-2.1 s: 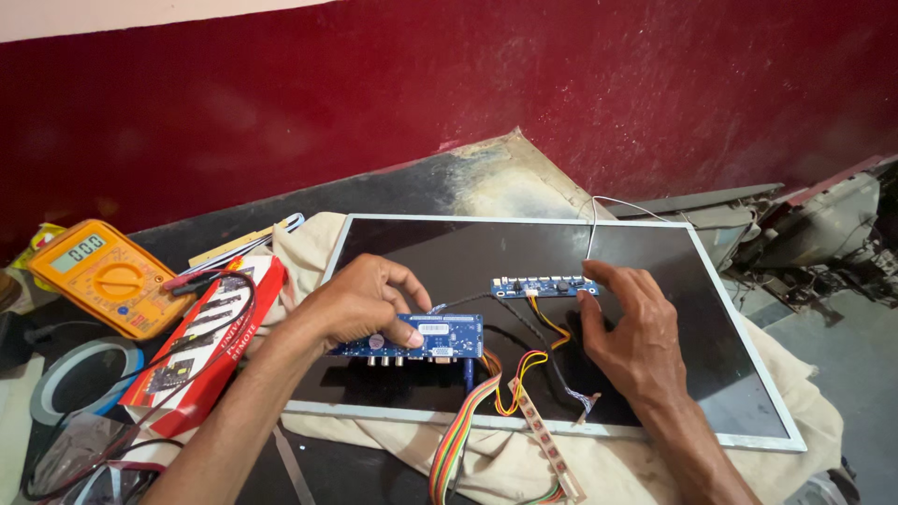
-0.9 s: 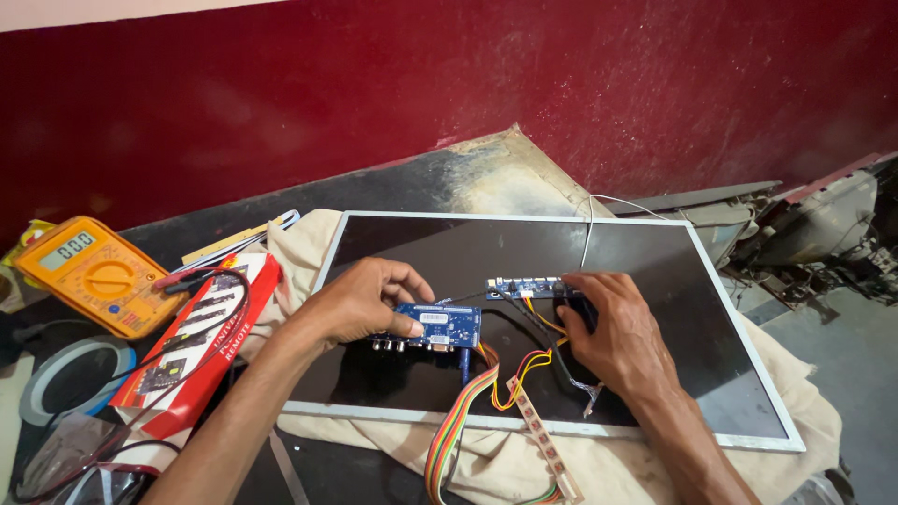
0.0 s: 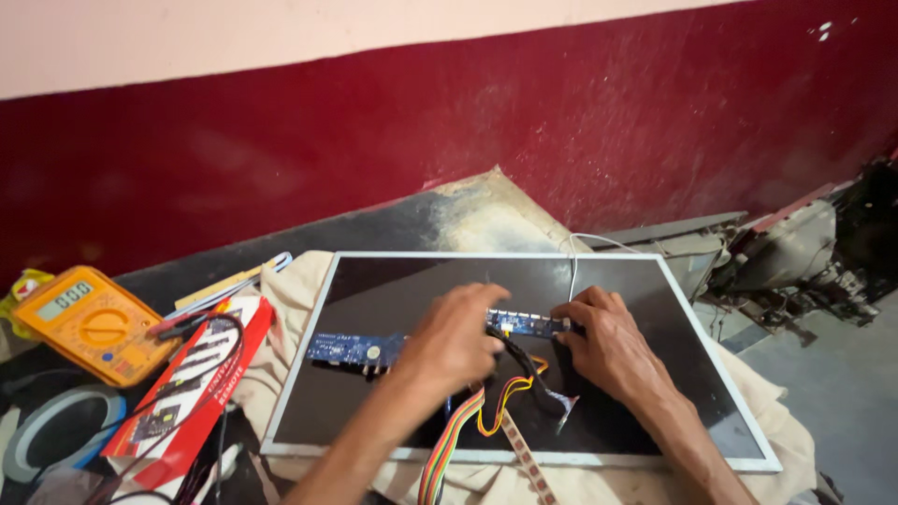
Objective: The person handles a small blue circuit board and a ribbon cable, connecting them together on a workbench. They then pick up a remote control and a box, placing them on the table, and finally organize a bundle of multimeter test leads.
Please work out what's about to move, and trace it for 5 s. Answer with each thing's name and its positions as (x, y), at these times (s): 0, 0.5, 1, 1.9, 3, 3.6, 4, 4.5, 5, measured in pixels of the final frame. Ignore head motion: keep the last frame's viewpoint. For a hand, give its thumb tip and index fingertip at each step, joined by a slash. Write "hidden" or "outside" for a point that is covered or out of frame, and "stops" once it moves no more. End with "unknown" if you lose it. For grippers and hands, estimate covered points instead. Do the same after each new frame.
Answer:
small narrow blue circuit board: (533, 324) (554, 320) (545, 325) (548, 336) (567, 314) (571, 392) (556, 425) (548, 426) (553, 407)
yellow, red and black wire harness: (514, 382) (514, 382) (514, 382) (514, 382) (525, 406) (495, 413) (470, 419) hidden hidden
left hand: (496, 345)/(502, 296) (561, 339)/(563, 314) (579, 350)/(567, 333) (571, 301)/(575, 261) (555, 323)/(551, 322) (549, 386)/(548, 391) (538, 416)/(538, 416) (527, 416)/(528, 419) (533, 389)/(535, 396)
right hand: (563, 338)/(556, 313) (604, 302)/(597, 290) (581, 310)/(581, 321) (618, 303)/(623, 296) (567, 314)/(554, 306) (580, 388)/(556, 371) (559, 418)/(537, 401) (554, 417)/(531, 399) (558, 400)/(551, 378)

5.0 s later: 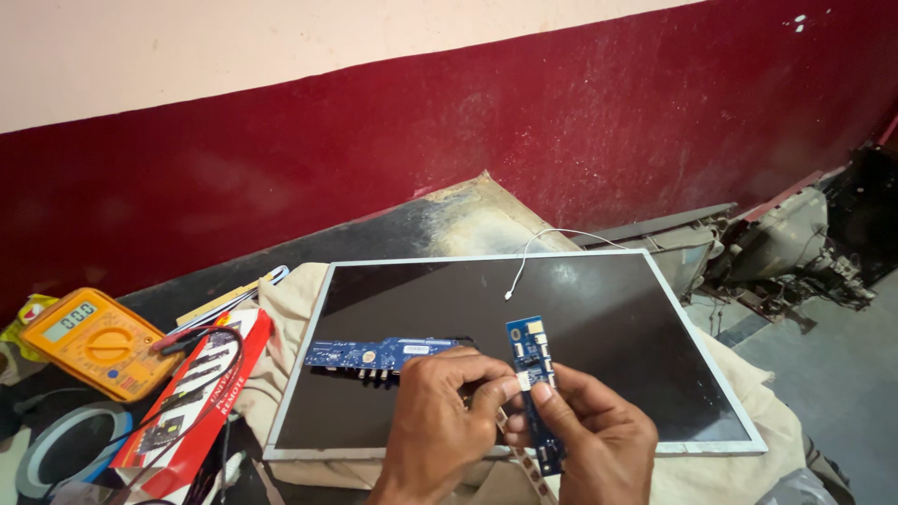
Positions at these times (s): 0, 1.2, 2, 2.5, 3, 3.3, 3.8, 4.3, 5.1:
small narrow blue circuit board: (537, 396) (546, 396) (556, 392) (555, 392) (539, 393) (552, 408) (639, 374) (561, 355) (576, 385)
large blue controller board: (382, 356) (382, 356) (382, 356) (382, 356) (382, 356) (382, 356) (382, 356) (382, 356) (404, 338)
yellow, red and black wire harness: hidden hidden hidden hidden hidden (526, 402) (514, 412) (471, 401) (471, 401)
black braided display cable: hidden hidden hidden hidden hidden hidden hidden (486, 336) (487, 308)
left hand: (512, 377)/(514, 384) (520, 378)/(524, 380) (542, 384)/(539, 381) (540, 389)/(535, 380) (529, 400)/(527, 393) (534, 396)/(532, 390) (527, 399)/(526, 393) (453, 310)/(463, 275) (397, 365)/(418, 314)
right hand: (541, 388)/(534, 369) (549, 385)/(545, 367) (554, 377)/(546, 370) (554, 380)/(551, 368) (538, 383)/(536, 391) (551, 386)/(541, 380) (648, 362)/(635, 359) (573, 347)/(568, 331) (500, 384)/(490, 359)

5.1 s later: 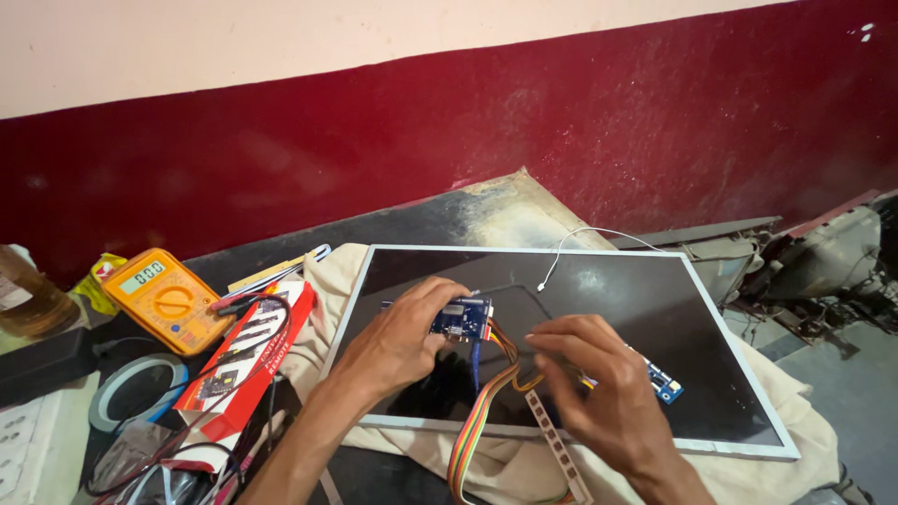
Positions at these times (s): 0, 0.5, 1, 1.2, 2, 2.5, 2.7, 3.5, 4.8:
large blue controller board: (449, 317) (460, 329) (468, 325) (452, 303) (406, 290) (384, 298) (388, 294) (421, 297) (423, 313)
yellow, red and black wire harness: (522, 382) (505, 354) (487, 326) (480, 315) (455, 316) (446, 389) (442, 366) (450, 367) (453, 393)
rainbow ribbon cable with button strip: (470, 432) (470, 432) (470, 432) (465, 432) (450, 440) (440, 445) (442, 440) (453, 439) (459, 446)
black braided display cable: (530, 295) (525, 293) (524, 291) (519, 285) (498, 278) (487, 278) (494, 280) (514, 291) (520, 299)
black power cable with blue plug: (474, 359) (472, 365) (471, 365) (465, 347) (437, 370) (416, 364) stops
left hand: (440, 342)/(464, 295) (446, 357)/(477, 292) (473, 345)/(486, 289) (470, 324)/(467, 266) (440, 303)/(434, 258) (435, 321)/(435, 260) (442, 327)/(443, 264) (449, 321)/(454, 268) (444, 332)/(463, 283)
right hand: (542, 366)/(534, 341) (490, 352)/(492, 337) (495, 345)/(493, 337) (495, 339)/(498, 329) (439, 390)/(448, 370) (445, 315)/(444, 299) (448, 321)/(444, 300) (463, 321)/(459, 317) (466, 334)/(465, 328)

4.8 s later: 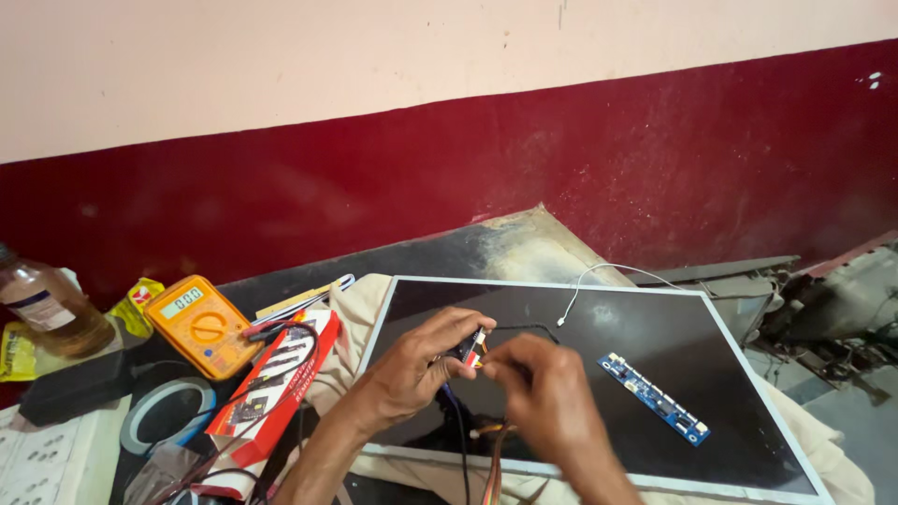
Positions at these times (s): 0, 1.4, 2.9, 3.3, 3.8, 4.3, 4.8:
large blue controller board: (471, 346) (474, 334) (411, 224) (463, 181) (504, 278) (466, 281) (468, 306)
yellow, red and black wire harness: (491, 425) (483, 414) (506, 389) stops
rainbow ribbon cable with button strip: (492, 480) (477, 489) (441, 345) (432, 266) (471, 362) (457, 343) (472, 357)
black braided display cable: (547, 331) (563, 357) (499, 257) (512, 197) (549, 316) (518, 386) (524, 408)
left hand: (473, 363)/(492, 315) (477, 352)/(493, 308) (399, 219)/(403, 170) (413, 132)/(431, 108) (497, 276)/(517, 241) (441, 256)/(480, 239) (448, 277)/(486, 258)
right hand: (493, 366)/(492, 359) (489, 350)/(490, 349) (555, 364)/(576, 313) (547, 336)/(589, 273) (511, 301)/(536, 256) (521, 324)/(510, 275) (500, 312)/(506, 300)

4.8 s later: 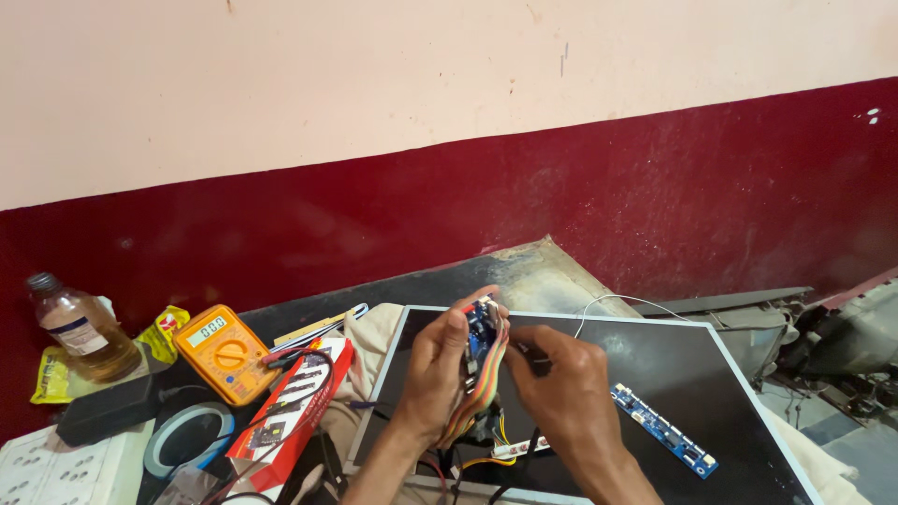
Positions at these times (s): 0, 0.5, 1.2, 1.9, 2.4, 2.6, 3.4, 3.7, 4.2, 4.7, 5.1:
large blue controller board: (477, 339) (484, 345) (469, 360) (452, 360) (444, 361) (437, 368) (443, 357) (455, 356) (472, 363) (467, 359) (486, 343)
rainbow ribbon cable with button strip: (480, 390) (506, 403) (491, 428) (476, 428) (457, 424) (452, 417) (445, 461) (463, 473) (494, 494) hidden hidden
black braided display cable: (532, 442) (499, 466) (465, 495) (474, 501) outside (465, 497) (492, 456) (500, 443) hidden hidden hidden
left hand: (458, 312)/(495, 294) (488, 363)/(505, 323) (472, 375)/(484, 343) (449, 367)/(468, 349) (437, 368)/(461, 352) (413, 361)/(455, 347) (423, 398)/(457, 397) (426, 396)/(468, 392) (439, 402)/(471, 381) (465, 383)/(487, 377) (471, 361)/(500, 370)
right hand: (508, 346)/(514, 334) (511, 348)/(508, 335) (494, 367)/(489, 348) (479, 374)/(472, 357) (472, 368)/(472, 375) (470, 375)/(463, 361) (472, 445)/(452, 405) (476, 444)/(459, 415) (484, 445)/(483, 440) (468, 435)/(464, 432) (473, 412)/(478, 423)

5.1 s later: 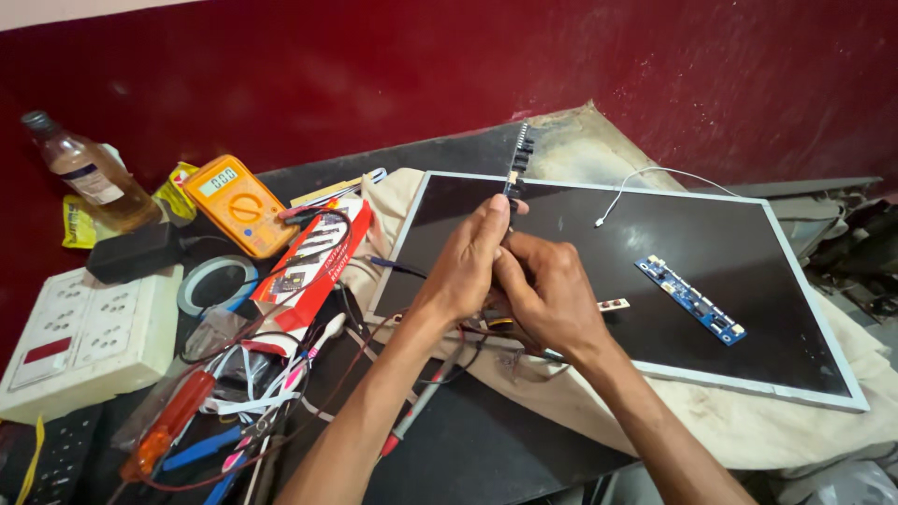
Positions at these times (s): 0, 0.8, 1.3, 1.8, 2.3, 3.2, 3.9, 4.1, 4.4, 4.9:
large blue controller board: (514, 187) (523, 202) (521, 204) (523, 219) (528, 219) (490, 185) (520, 171) (510, 167) (510, 173) (505, 188)
rainbow ribbon cable with button strip: hidden (513, 314) (520, 318) (519, 310) (496, 315) (510, 322) (488, 279) (481, 278) (477, 295) (469, 322)
black braided display cable: hidden hidden hidden (567, 357) (537, 364) (518, 315) (519, 334) (506, 345) (505, 351) (508, 359)
left hand: (497, 202)/(525, 218) (505, 206)/(528, 231) (501, 213)/(528, 246) (489, 234)/(516, 246) (499, 224)/(502, 263) (462, 198)/(481, 225) (485, 192)/(506, 221) (484, 181)/(497, 224) (487, 188)/(510, 213) (484, 207)/(510, 231)
right hand: (496, 252)/(499, 265) (495, 243)/(504, 270) (500, 245)/(495, 278) (499, 255)/(498, 285) (492, 252)/(492, 278) (493, 284)/(502, 303) (497, 210)/(500, 233) (489, 221)/(489, 235) (480, 240)/(486, 252) (473, 254)/(477, 253)

